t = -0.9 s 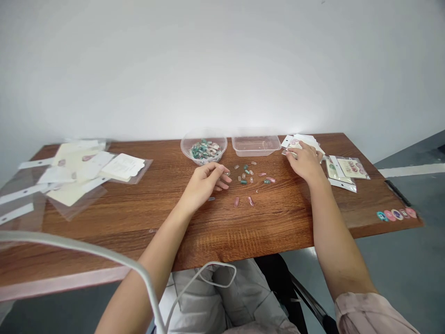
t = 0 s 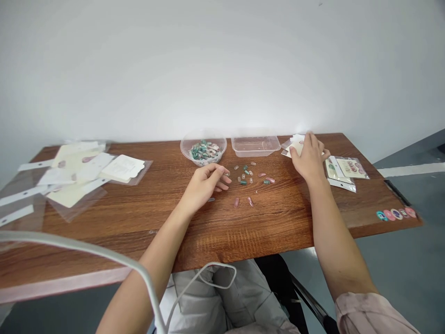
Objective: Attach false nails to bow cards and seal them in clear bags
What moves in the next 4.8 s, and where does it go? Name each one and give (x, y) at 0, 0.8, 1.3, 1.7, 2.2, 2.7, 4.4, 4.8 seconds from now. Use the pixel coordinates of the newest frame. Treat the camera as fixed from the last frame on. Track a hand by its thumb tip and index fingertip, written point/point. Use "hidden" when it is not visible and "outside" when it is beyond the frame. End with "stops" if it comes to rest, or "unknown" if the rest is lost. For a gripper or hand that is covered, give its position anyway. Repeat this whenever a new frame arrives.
cream card with pink bow: (295, 148) (230, 155) (225, 171) (233, 170) (235, 169) (236, 169) (236, 175) (234, 179)
clear bag with white header: (291, 146) (227, 151) (228, 162) (235, 164) (236, 163) (236, 164) (244, 174) (244, 176)
left hand: (229, 166)/(228, 175) (228, 170)/(235, 159) (242, 185)/(233, 165) (242, 182)/(238, 171) (241, 178)/(238, 175) (240, 176)/(239, 174) (235, 172)/(243, 192) (234, 167)/(237, 191)
right hand: (292, 147)/(305, 132) (244, 190)/(239, 166) (242, 203)/(234, 180) (235, 199)/(247, 182) (235, 192)/(241, 193) (236, 187)/(244, 191) (236, 191)/(245, 200) (239, 190)/(250, 199)

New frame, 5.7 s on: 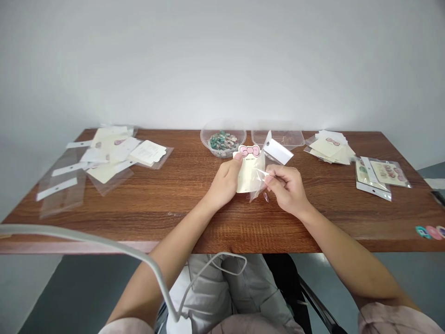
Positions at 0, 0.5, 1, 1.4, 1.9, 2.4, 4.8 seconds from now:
cream card with pink bow: (249, 170) (244, 162) (228, 155) (216, 151) (216, 150) (218, 150) hidden
clear bag with white header: (270, 163) (280, 152) (368, 114) (327, 137) (309, 158) (316, 175) (309, 174)
left hand: (242, 152)/(244, 178) (233, 147)/(246, 165) unknown
right hand: (263, 177)/(271, 191) (276, 170)/(279, 184) (346, 143)/(346, 152) (312, 141)/(311, 150) (319, 159)/(313, 151) (337, 183)/(327, 171) unknown

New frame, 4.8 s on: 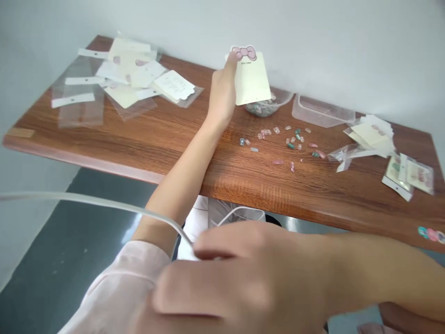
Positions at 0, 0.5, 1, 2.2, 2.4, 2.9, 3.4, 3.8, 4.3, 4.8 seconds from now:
cream card with pink bow: hidden (228, 69) (226, 74) (229, 81) stops
pale false nail: hidden hidden hidden hidden hidden hidden (263, 88) (253, 119) (244, 130) (240, 132)

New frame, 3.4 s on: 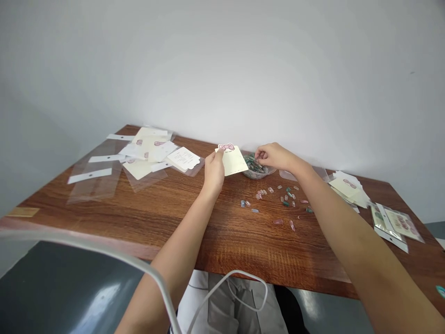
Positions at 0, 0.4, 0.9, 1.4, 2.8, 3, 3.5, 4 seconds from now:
pale false nail: (257, 156) (252, 184) (244, 189) (241, 191) stops
right hand: (261, 161)/(255, 161) (254, 189)/(252, 189) (251, 193)/(245, 191) (265, 162)/(261, 162) (259, 168)/(252, 165) (255, 169)/(251, 165) (255, 168)/(251, 167) (257, 164)/(255, 163)

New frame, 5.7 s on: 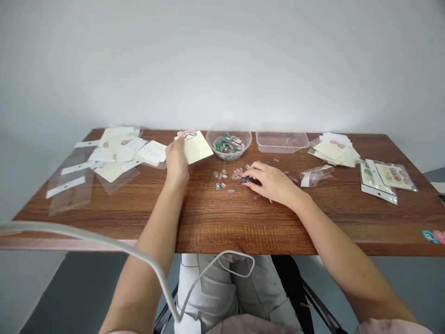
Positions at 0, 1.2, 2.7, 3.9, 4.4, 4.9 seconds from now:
right hand: (248, 182)/(243, 179) (255, 179)/(250, 177) (257, 178)/(257, 178) (254, 167)/(256, 167) stops

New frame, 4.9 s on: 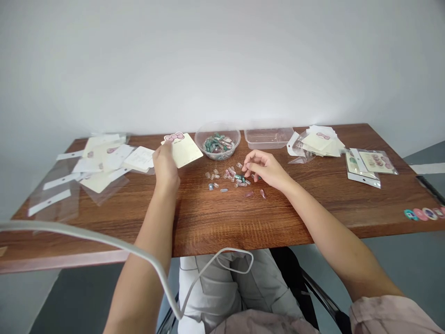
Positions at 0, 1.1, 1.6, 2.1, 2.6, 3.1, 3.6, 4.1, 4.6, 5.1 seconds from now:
right hand: (245, 167)/(247, 166) (242, 165)/(243, 168) (243, 164)/(244, 166) (243, 167)/(242, 172) (245, 167)/(241, 171) (241, 172)/(238, 174) (249, 168)/(238, 167) (248, 167)/(243, 171) (249, 167)/(244, 171) (251, 166)/(247, 171)

